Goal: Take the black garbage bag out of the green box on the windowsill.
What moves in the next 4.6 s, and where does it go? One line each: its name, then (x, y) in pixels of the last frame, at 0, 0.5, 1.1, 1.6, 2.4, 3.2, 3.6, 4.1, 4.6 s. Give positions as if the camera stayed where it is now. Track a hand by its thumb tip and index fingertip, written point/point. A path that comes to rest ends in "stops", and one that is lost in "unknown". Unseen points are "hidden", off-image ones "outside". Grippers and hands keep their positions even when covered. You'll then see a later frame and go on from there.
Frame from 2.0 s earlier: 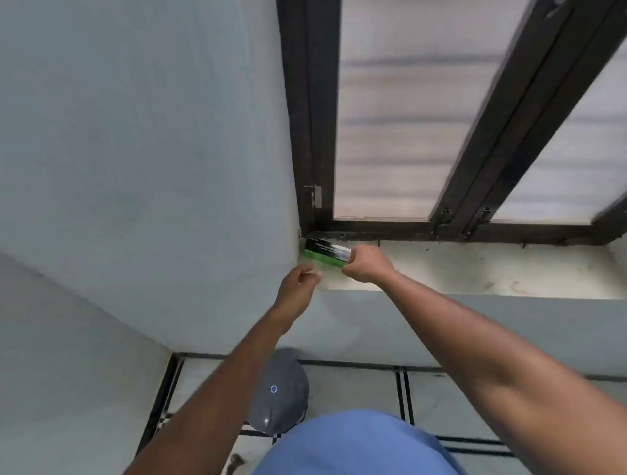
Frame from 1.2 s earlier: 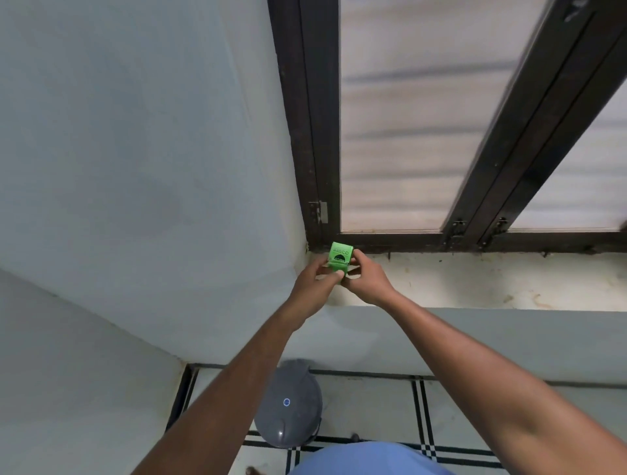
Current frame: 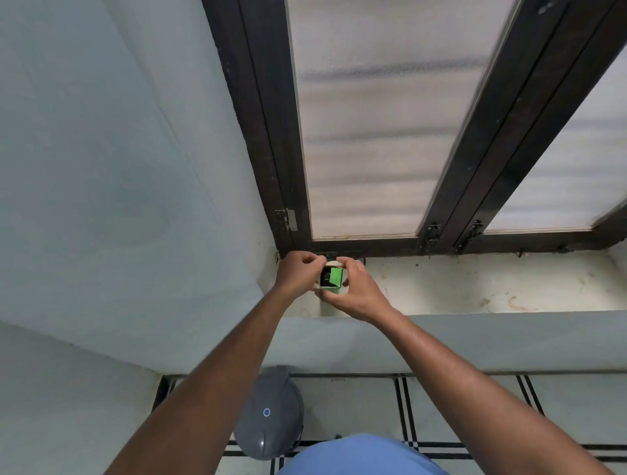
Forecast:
green cardboard box: (332, 278) (331, 283) (327, 282) (327, 284) (323, 277) (352, 303) stops
roll of black garbage bags: hidden (334, 275) (328, 276) (327, 274) (307, 243) (324, 261) (297, 271) (306, 285) (300, 287)
single black garbage bag: hidden hidden hidden hidden hidden hidden hidden (343, 314) (353, 292)
left hand: (321, 258)/(326, 265) (321, 276)/(323, 270) (315, 276)/(316, 271) (329, 270)/(323, 261) (305, 222)/(293, 225) (331, 244)/(315, 249) (313, 251)/(309, 253) (322, 263)/(329, 268) (304, 263)/(311, 266)
right hand: (316, 291)/(336, 261) (343, 265)/(347, 255) (322, 293)/(333, 274) (321, 288)/(330, 272) (311, 289)/(340, 245) (347, 254)/(328, 263) (344, 258)/(328, 268) (314, 254)/(319, 254) (328, 273)/(364, 277)

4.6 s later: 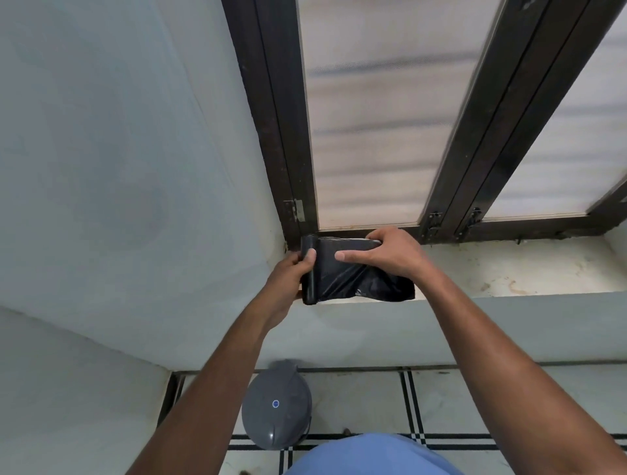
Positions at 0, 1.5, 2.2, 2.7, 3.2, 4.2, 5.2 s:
roll of black garbage bags: (310, 269) (313, 261) (311, 254) (303, 258) (310, 261) (302, 257) (296, 261)
single black garbage bag: (361, 272) (371, 261) (399, 259) (404, 268) (411, 267) (384, 286) (395, 287)
left hand: (314, 246)/(320, 250) (311, 233)/(327, 237) (308, 234)/(319, 234) (305, 232)/(319, 236) (300, 236)/(320, 242) (307, 231)/(319, 237) (311, 246)/(314, 246)
right hand: (337, 254)/(370, 259) (321, 237)/(340, 241) (337, 207)/(345, 199) (322, 236)/(352, 241) (333, 234)/(350, 225) (312, 244)/(333, 247) (325, 252)/(332, 253)

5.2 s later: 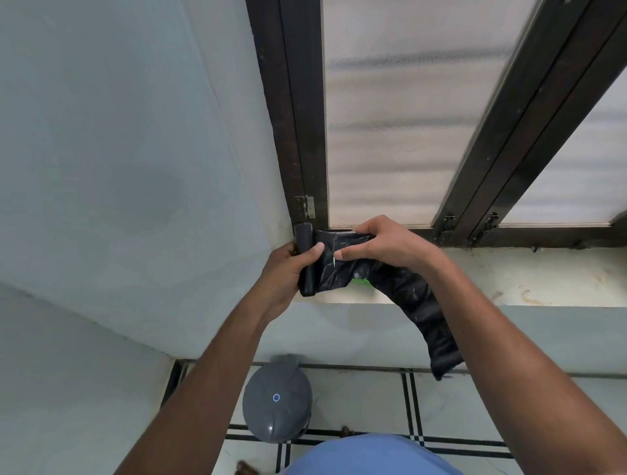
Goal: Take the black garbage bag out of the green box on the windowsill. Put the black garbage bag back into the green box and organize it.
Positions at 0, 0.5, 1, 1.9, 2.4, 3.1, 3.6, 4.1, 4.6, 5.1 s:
roll of black garbage bags: (306, 260) (309, 256) (304, 256) (332, 277) (314, 274) (317, 276) (339, 272) (352, 252) (342, 260) (337, 276)
single black garbage bag: (407, 292) (399, 293) (406, 296) (378, 241) (368, 287) (408, 244) (409, 257) (414, 254) stops
left hand: (322, 245)/(324, 245) (326, 246)/(326, 243) (318, 245)/(328, 243) (355, 266)/(354, 273) (330, 256)/(331, 259) (333, 259)/(332, 259) (340, 249)/(343, 253) (356, 246)/(353, 244) (328, 265)/(329, 255) (328, 249)/(323, 262)
right hand: (336, 253)/(342, 254) (340, 247)/(348, 254) (360, 231)/(361, 235) (400, 180)/(389, 208) (352, 278)/(373, 221) (416, 227)/(406, 233) (405, 261)/(460, 259) (367, 262)/(374, 253) (356, 266)/(356, 258) (353, 282)/(353, 269)

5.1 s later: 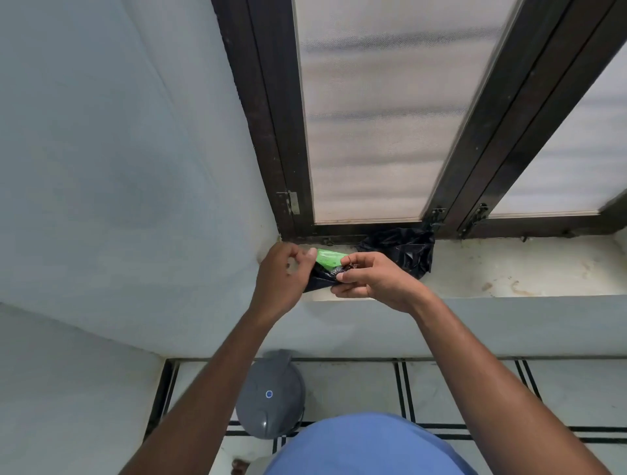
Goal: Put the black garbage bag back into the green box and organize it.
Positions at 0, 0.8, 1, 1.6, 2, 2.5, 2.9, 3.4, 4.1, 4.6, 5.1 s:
green cardboard box: (331, 260) (331, 260) (331, 260) (318, 261) (320, 248) (321, 253) (320, 262) (333, 258) (342, 257) stops
roll of black garbage bags: (322, 276) (323, 289) (322, 291) (286, 295) (283, 291) (298, 258) (310, 244) (315, 243) (317, 251) (313, 247) (317, 251)
left hand: (312, 249)/(307, 262) (324, 265)/(334, 294) (331, 296)/(327, 299) (295, 295)/(303, 298) (293, 291)/(300, 293) (310, 261)/(315, 263) (321, 250)/(323, 254) (321, 245)/(319, 247) (321, 259)/(320, 265) (317, 252)/(315, 255) (318, 265)/(309, 250)
right hand: (339, 282)/(338, 268) (348, 287)/(335, 272) (343, 276)/(328, 268) (324, 255)/(316, 222) (323, 258)/(311, 221) (315, 251)/(316, 251) (309, 278)/(310, 259) (320, 268)/(325, 241) (330, 270)/(336, 245) stops

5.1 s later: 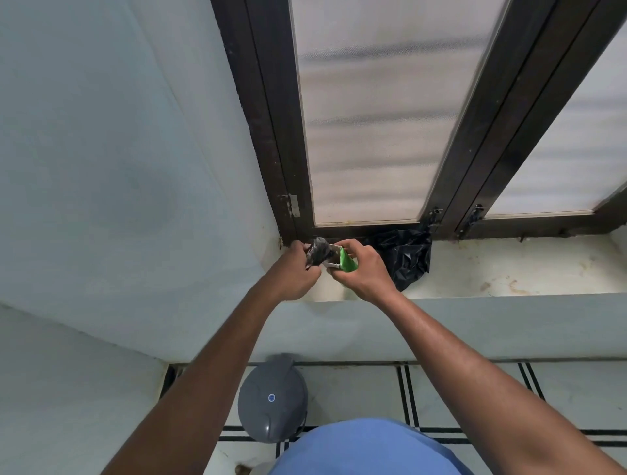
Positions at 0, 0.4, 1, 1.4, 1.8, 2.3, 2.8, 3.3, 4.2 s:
green cardboard box: (342, 261) (338, 267) (334, 266) (333, 266) (328, 269) (325, 268) (327, 266) (327, 268) (332, 265)
roll of black garbage bags: (317, 252) (327, 263) (336, 256) (335, 258) hidden hidden hidden hidden hidden
left hand: (319, 265)/(309, 251) (310, 262)/(330, 243) (324, 282)/(333, 269) (320, 273)/(315, 253) (320, 259)/(322, 257) (318, 261)/(313, 252) (322, 259)/(316, 251) (318, 263)/(319, 255) (339, 274)/(308, 247)
right hand: (328, 272)/(336, 247) (324, 279)/(330, 254) (320, 258)/(342, 251) (352, 243)/(344, 250) (337, 258)/(339, 260) (329, 259)/(337, 252) (331, 260)/(332, 248) (326, 265)/(334, 258) (330, 268)/(335, 247)

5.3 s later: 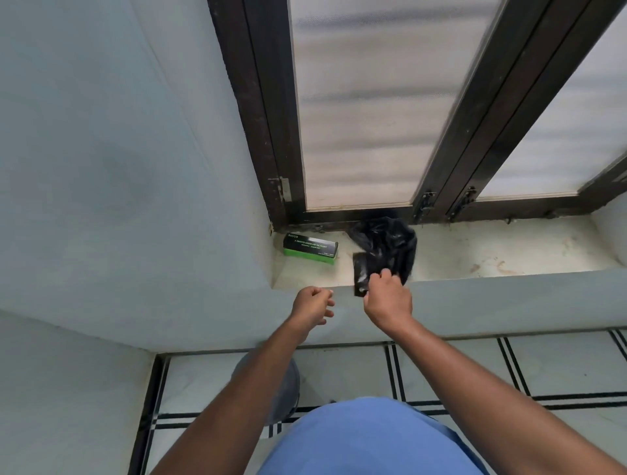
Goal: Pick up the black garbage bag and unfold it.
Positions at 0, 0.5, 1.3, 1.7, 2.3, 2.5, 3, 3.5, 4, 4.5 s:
single black garbage bag: (384, 251) (369, 297) (277, 386) outside outside outside outside outside outside outside
left hand: (328, 290)/(330, 297) (337, 311)/(336, 317) (264, 363)/(259, 370) (176, 449)/(183, 452) outside outside outside/(230, 458) (227, 437)/(239, 446) (212, 439)/(214, 459) (221, 442)/(220, 448)
right hand: (371, 292)/(375, 283) (373, 291)/(392, 272) (279, 356)/(282, 352) (223, 416)/(228, 418) outside (236, 442)/(257, 436) (265, 448)/(258, 472) (307, 432)/(290, 456) (331, 425)/(312, 429) (283, 430)/(274, 441)

